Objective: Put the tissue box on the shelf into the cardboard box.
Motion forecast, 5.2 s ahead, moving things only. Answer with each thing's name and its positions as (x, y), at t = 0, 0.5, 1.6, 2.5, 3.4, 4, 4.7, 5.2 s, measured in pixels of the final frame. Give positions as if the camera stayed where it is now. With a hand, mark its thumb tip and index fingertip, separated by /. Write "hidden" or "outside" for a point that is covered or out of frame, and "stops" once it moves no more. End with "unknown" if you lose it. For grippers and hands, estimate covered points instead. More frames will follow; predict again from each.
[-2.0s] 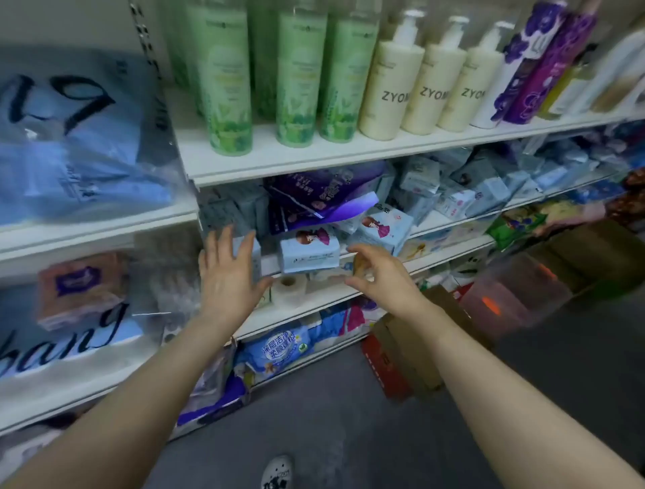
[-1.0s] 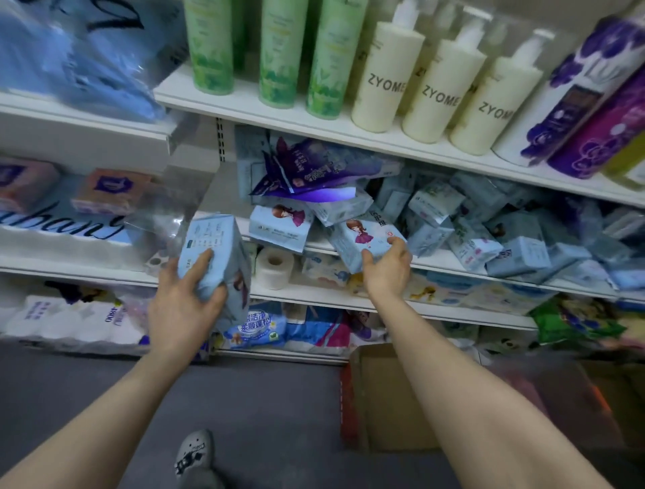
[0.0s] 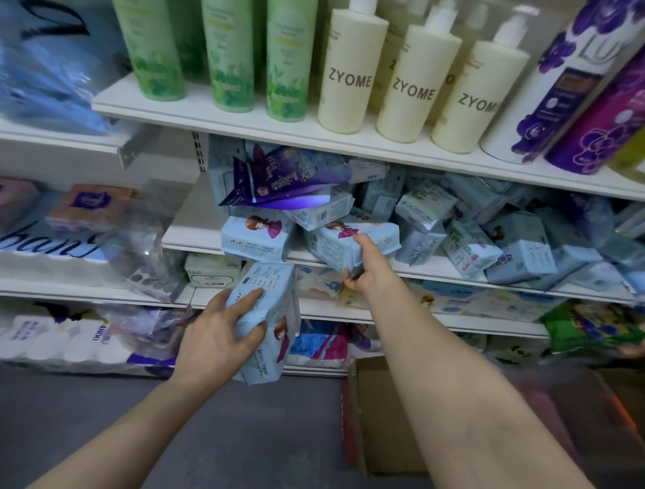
light blue tissue pack with cartoon girl: (264, 321) (295, 297) (412, 365) outside outside outside outside outside
light blue tissue pack with cartoon girl: (353, 242) (396, 270) (534, 430) outside outside outside outside outside
left hand: (262, 325)/(258, 288) (297, 296)/(289, 268) (446, 371)/(443, 338) outside outside outside outside outside
right hand: (345, 236)/(347, 250) (400, 262)/(393, 274) (563, 462)/(582, 476) outside outside outside outside outside

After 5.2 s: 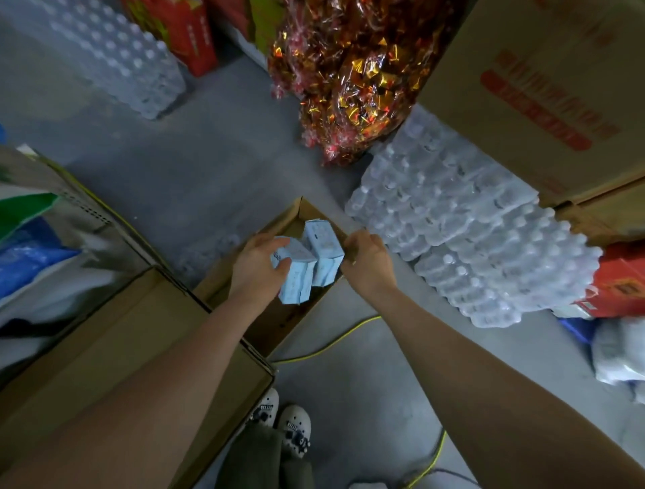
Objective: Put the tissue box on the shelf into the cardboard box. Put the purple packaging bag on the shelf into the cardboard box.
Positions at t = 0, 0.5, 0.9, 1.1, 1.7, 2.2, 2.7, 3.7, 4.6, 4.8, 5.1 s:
light blue tissue pack with cartoon girl: (294, 270) (283, 286) (283, 286) (283, 286) hidden hidden hidden hidden hidden hidden hidden
left hand: (286, 258)/(286, 236) (236, 284)/(238, 263) unknown
right hand: (348, 263)/(347, 245) (333, 289)/(318, 278) outside unknown

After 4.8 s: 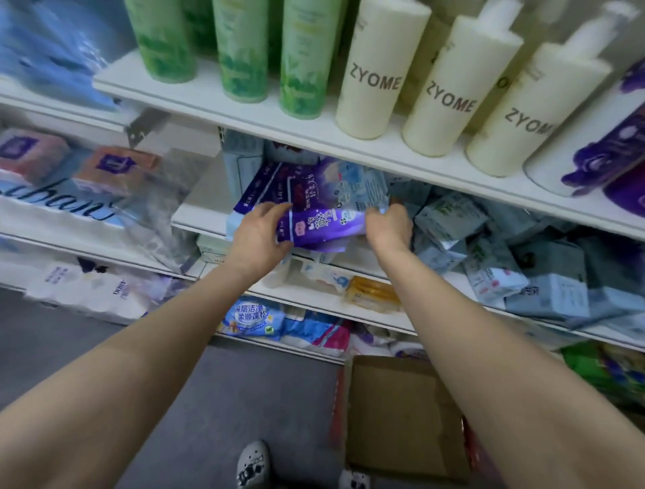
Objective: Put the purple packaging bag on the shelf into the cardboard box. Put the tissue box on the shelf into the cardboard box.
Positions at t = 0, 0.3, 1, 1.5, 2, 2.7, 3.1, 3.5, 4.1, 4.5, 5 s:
purple and blue packaging bag: (336, 202) (367, 223) (405, 224) (537, 327) outside outside outside outside stops
purple packaging bag with rabbit: (267, 192) (284, 190) (312, 196) (411, 323) (554, 439) outside (638, 472) (637, 476) (637, 476) (637, 476) hidden
left hand: (289, 243)/(284, 202) (305, 261)/(303, 210) (315, 194)/(305, 195) (476, 331)/(467, 318) outside outside outside outside outside outside (490, 383)/(479, 355)
right hand: (374, 208)/(381, 211) (423, 236)/(430, 218) (489, 276)/(480, 236) outside outside outside outside outside outside outside (530, 357)/(513, 341)

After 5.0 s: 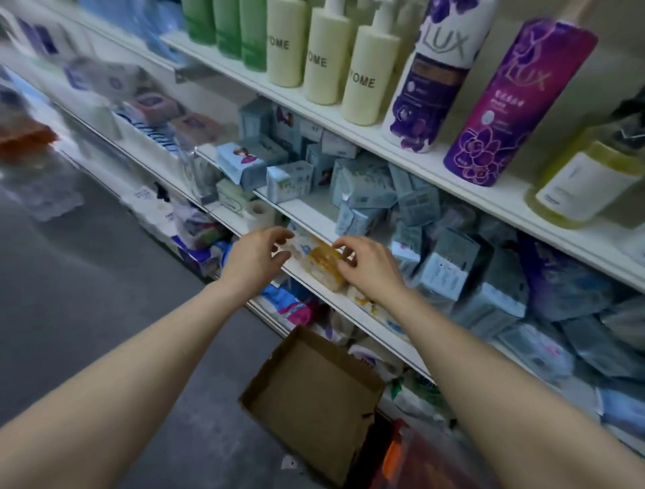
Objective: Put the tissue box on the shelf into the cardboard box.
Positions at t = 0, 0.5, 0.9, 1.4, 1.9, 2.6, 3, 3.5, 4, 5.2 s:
light blue tissue pack with cartoon girl: (250, 160) (250, 160) (259, 161) (263, 178) (268, 192) (388, 363) outside outside outside outside
small pale blue tissue pack with pink dots: (289, 180) (289, 180) (288, 185) (302, 192) (317, 216) (448, 441) outside outside outside outside
left hand: (286, 254)/(291, 236) (230, 188)/(231, 171) (234, 165)/(233, 141) (250, 166)/(237, 158) (249, 181)/(247, 169) (384, 354)/(398, 325) outside outside outside outside
right hand: (338, 263)/(333, 249) (280, 191)/(281, 176) (267, 163)/(288, 161) (270, 167)/(290, 175) (293, 195)/(310, 177) (448, 458)/(471, 430) outside outside unknown

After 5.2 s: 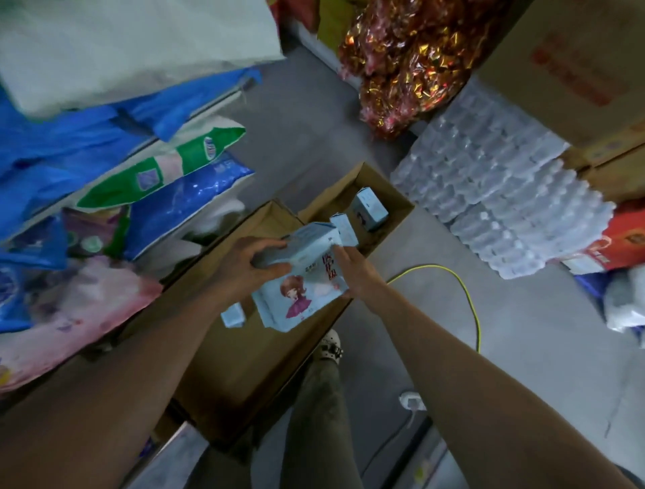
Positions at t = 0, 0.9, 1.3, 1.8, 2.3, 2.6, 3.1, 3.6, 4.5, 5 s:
light blue tissue pack with cartoon girl: (300, 279) (354, 206) (353, 213) hidden hidden hidden hidden hidden hidden hidden
left hand: (295, 268)/(288, 245) (350, 198)/(341, 185) (339, 178)/(339, 169) (234, 209)/(226, 187) unknown
right hand: (332, 247)/(334, 255) (379, 213)/(379, 209) (374, 170)/(370, 165) (276, 189)/(262, 170) unknown

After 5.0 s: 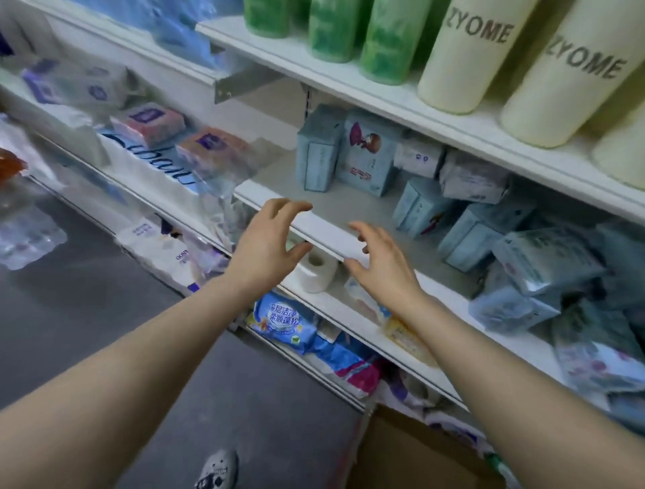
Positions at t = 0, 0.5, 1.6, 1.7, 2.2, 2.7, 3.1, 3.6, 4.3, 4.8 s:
light blue tissue pack with cartoon girl: (319, 148) (324, 132) (298, 161) (293, 167) (305, 192) (360, 264) outside hidden hidden hidden
light blue tissue pack with cartoon girl: (368, 151) (371, 146) (351, 196) (346, 199) (382, 227) (455, 315) outside hidden hidden hidden
left hand: (308, 245)/(307, 206) (327, 179)/(331, 137) (289, 180)/(288, 151) (283, 187)/(286, 157) (307, 201)/(302, 179) (361, 274)/(362, 234) outside unknown
right hand: (346, 262)/(348, 228) (361, 169)/(370, 127) (332, 225)/(323, 165) (325, 235)/(335, 170) (357, 220)/(400, 213) (449, 342)/(505, 326) outside unknown

